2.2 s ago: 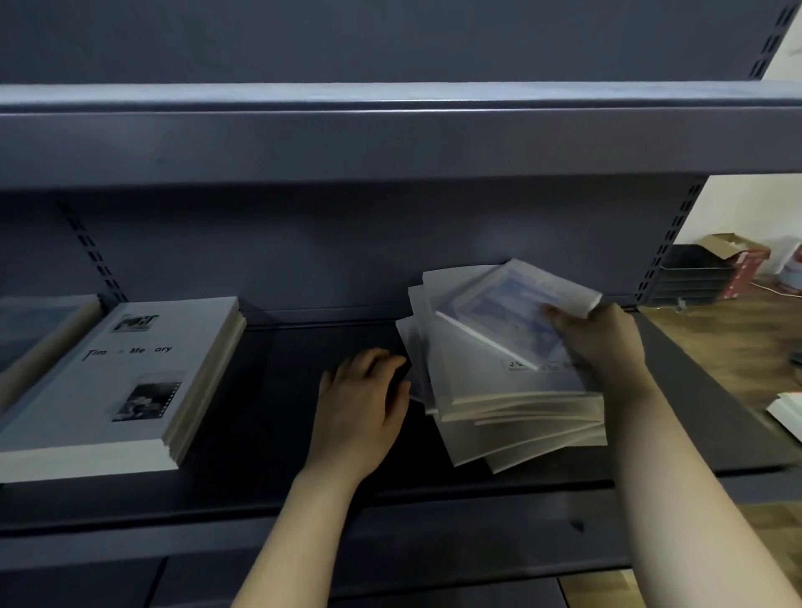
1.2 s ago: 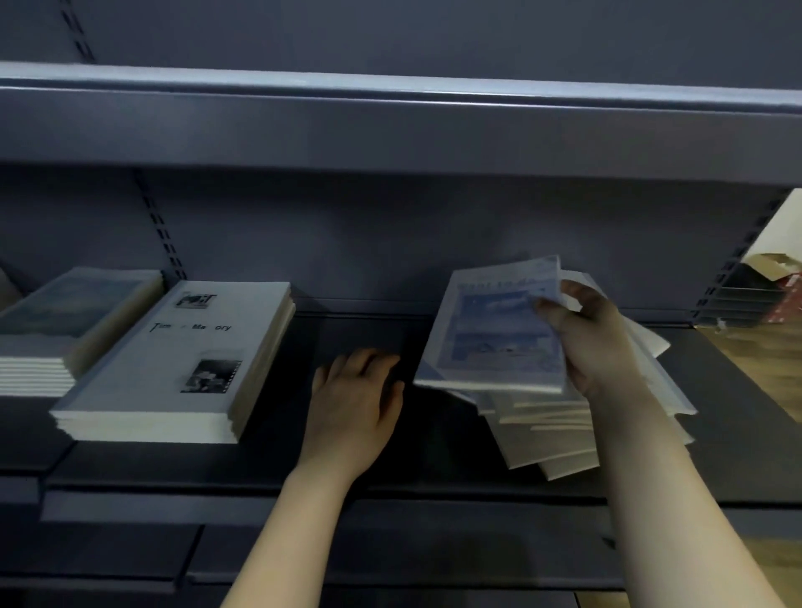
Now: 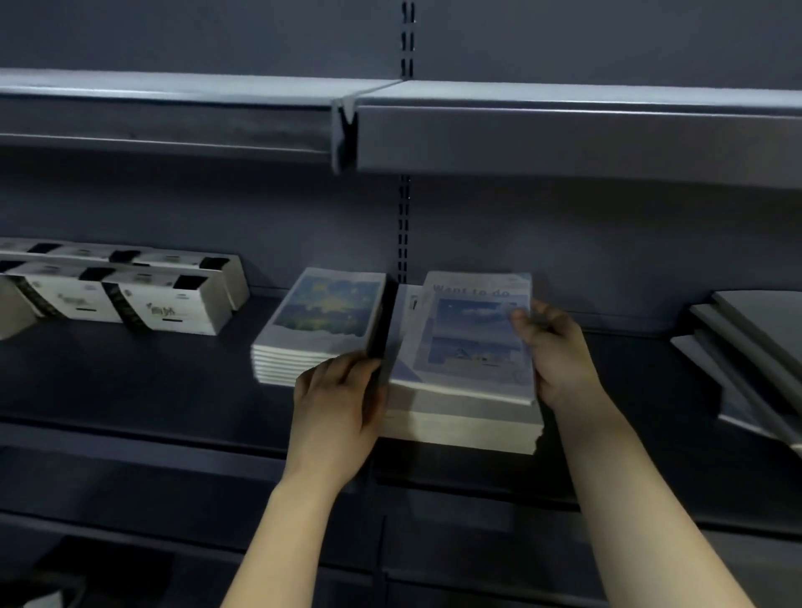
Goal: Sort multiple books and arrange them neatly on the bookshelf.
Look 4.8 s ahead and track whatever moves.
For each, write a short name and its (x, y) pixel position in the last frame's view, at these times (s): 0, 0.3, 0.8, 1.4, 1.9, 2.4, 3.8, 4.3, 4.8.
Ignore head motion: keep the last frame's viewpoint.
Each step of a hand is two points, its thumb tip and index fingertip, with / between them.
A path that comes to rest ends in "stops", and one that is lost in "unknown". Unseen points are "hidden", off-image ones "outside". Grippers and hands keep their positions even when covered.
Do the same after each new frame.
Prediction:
small blue "Want to do" notebook: (469, 333) (423, 327) (366, 311) (330, 305) (332, 305) (326, 302) stops
large white "Time & Memory" notebook with POST logo: (771, 326) (771, 326) (771, 326) (771, 326) (771, 326) (771, 326) (771, 326) (771, 326) (783, 357)
left hand: (377, 387)/(374, 367) (333, 401)/(337, 382) (311, 405)/(318, 392) (298, 407)/(305, 396) (300, 412)/(305, 404) (303, 418)/(306, 407) (699, 409)/(687, 383) (786, 430)/(766, 404) outside/(780, 396)
right hand: (511, 312)/(509, 303) (459, 300)/(462, 296) (394, 321)/(390, 305) (355, 314)/(369, 297) (360, 313)/(368, 303) (365, 308)/(362, 308) (798, 359)/(776, 348) outside outside

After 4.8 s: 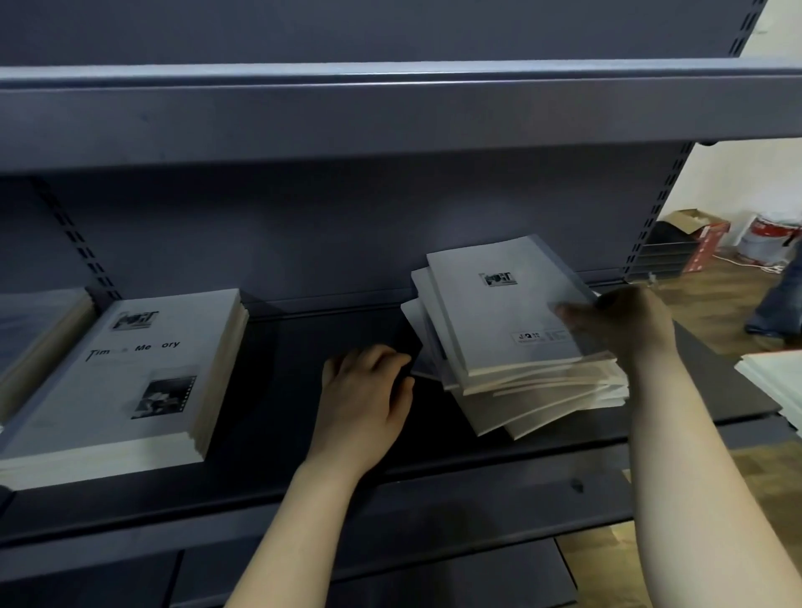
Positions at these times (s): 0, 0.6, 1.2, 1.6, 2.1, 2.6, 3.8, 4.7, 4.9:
large white "Time & Memory" notebook with POST logo: (514, 301) (439, 291) (318, 312) (273, 339) (181, 377) (164, 370) (122, 362) (123, 365) (129, 362)
left hand: (410, 374)/(411, 349) (429, 352)/(406, 300) (296, 350)/(297, 332) (249, 394)/(249, 378) (132, 478)/(133, 426) outside outside outside/(13, 429) (40, 447)/(71, 411)
right hand: (555, 307)/(587, 335) (463, 288)/(476, 275) (373, 340)/(375, 345) (332, 366)/(325, 344) (251, 359)/(232, 365) (199, 347)/(189, 357) (173, 393)/(202, 360) (179, 390)/(191, 371) (219, 380)/(230, 355)

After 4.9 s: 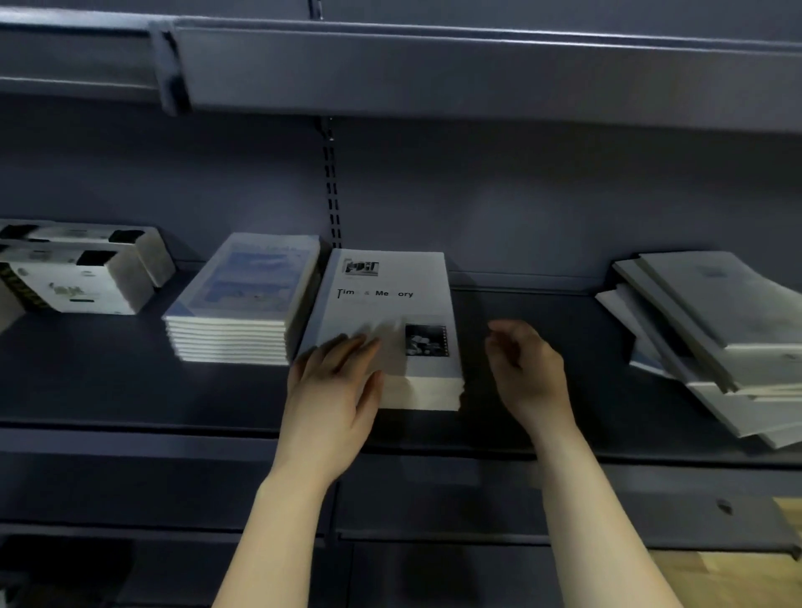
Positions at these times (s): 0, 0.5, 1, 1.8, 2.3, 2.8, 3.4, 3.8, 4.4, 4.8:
small blue "fine Day" notebook: (724, 296) (724, 296) (724, 296) (724, 300) (748, 285) (661, 290) (601, 281) (599, 291) (507, 281) (388, 282)
left hand: (378, 373)/(374, 346) (599, 345)/(582, 315) (723, 357)/(699, 326) (743, 361)/(721, 330) outside/(730, 301) (741, 350)/(704, 298) (710, 316)/(694, 288) (729, 348)/(670, 323) (458, 362)/(434, 335) (308, 360)/(296, 337)
right hand: (490, 340)/(491, 318) (669, 335)/(658, 321) (800, 337)/(780, 327) outside outside (787, 319)/outside (697, 330)/(657, 317) (684, 307)/(675, 294) (563, 287)/(554, 276) (420, 287)/(413, 274)

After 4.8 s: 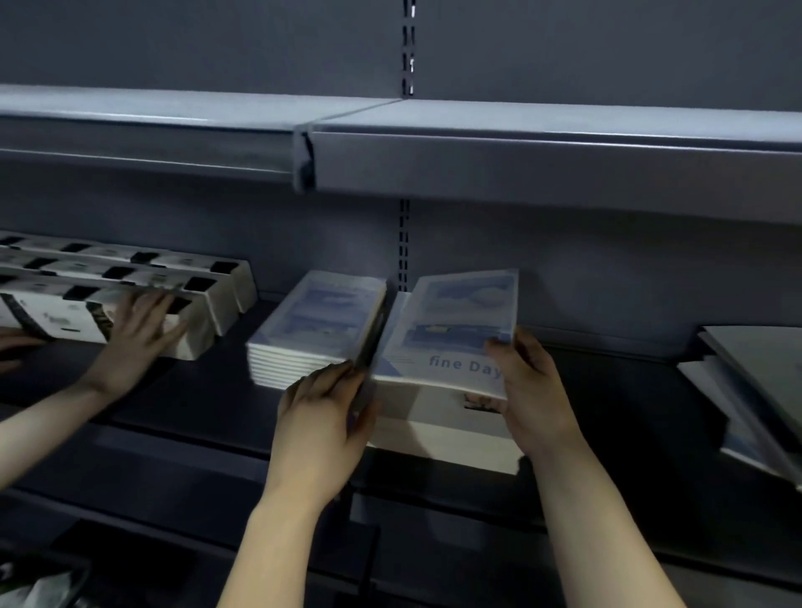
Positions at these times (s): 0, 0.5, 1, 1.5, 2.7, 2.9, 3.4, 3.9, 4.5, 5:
small blue "fine Day" notebook: (451, 330) (387, 327) (360, 318) (347, 309) (335, 309) (326, 303) stops
large white "Time & Memory" notebook with sea photo: (769, 366) (769, 366) (769, 366) (769, 366) (769, 366) (769, 366) (769, 366) (769, 366) (794, 406) outside
left hand: (371, 402)/(361, 376) (293, 402)/(290, 371) (273, 415)/(272, 381) (270, 412)/(273, 383) (287, 399)/(294, 379) (309, 395)/(314, 372) (508, 397)/(503, 377) (746, 439)/(730, 401) outside outside
right hand: (486, 341)/(480, 328) (406, 334)/(403, 331) (375, 339)/(381, 316) (347, 338)/(364, 318) (341, 334)/(354, 321) (364, 344)/(364, 338) (539, 378)/(530, 367) (782, 408)/(766, 395) outside outside

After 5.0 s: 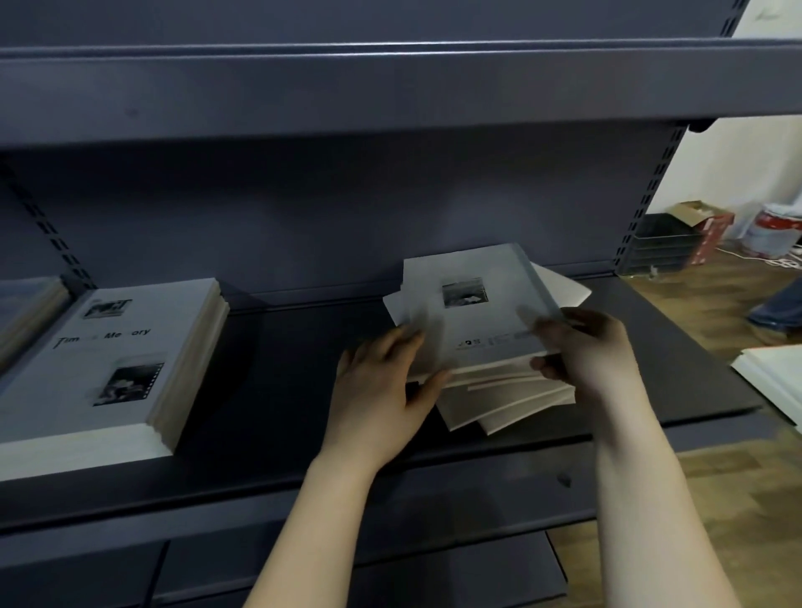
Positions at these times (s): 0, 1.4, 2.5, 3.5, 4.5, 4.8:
large white "Time & Memory" notebook with sea photo: (476, 310) (359, 329) (203, 349) (99, 355) (97, 353) (92, 354)
left hand: (448, 368)/(426, 324) (332, 388)/(301, 340) (58, 502)/(74, 507) outside outside outside
right hand: (535, 318)/(542, 319) (406, 353)/(414, 321) (242, 340)/(228, 332) (136, 358)/(158, 329) (155, 358)/(169, 341) (150, 352)/(163, 343)

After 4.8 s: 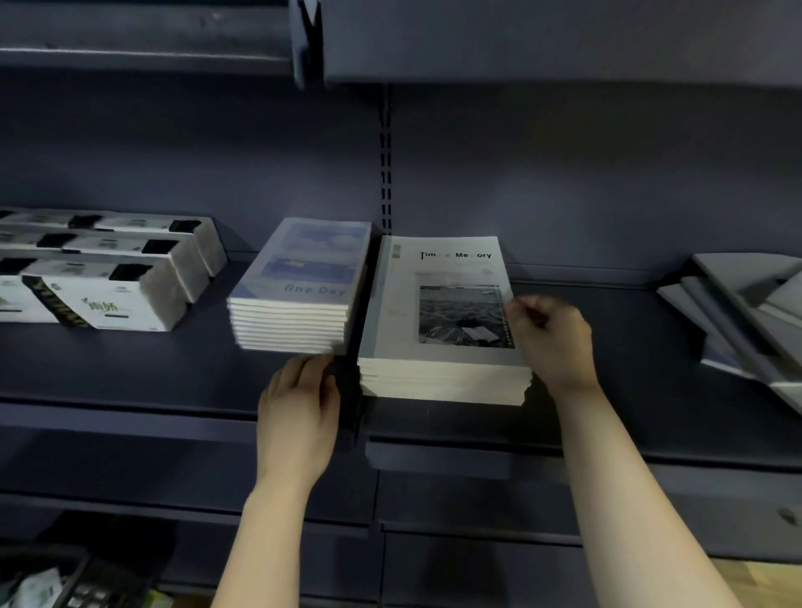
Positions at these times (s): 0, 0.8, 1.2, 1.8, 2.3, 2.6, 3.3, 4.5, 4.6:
small notebook with sunset sky cover: (787, 297) (787, 297) (787, 297) (781, 319) (793, 304) (712, 302) (562, 261) (381, 280) (379, 283)
left hand: (326, 379)/(330, 359) (672, 360)/(641, 339) (774, 373)/(730, 350) (796, 363)/(770, 338) outside/(799, 310) outside (643, 295)/(642, 315) (276, 371)/(282, 358) (273, 373)/(281, 360)
right hand: (513, 307)/(510, 300) (798, 342)/(780, 333) outside outside outside outside (639, 304)/(607, 293) (399, 274)/(400, 297) (397, 274)/(398, 292)

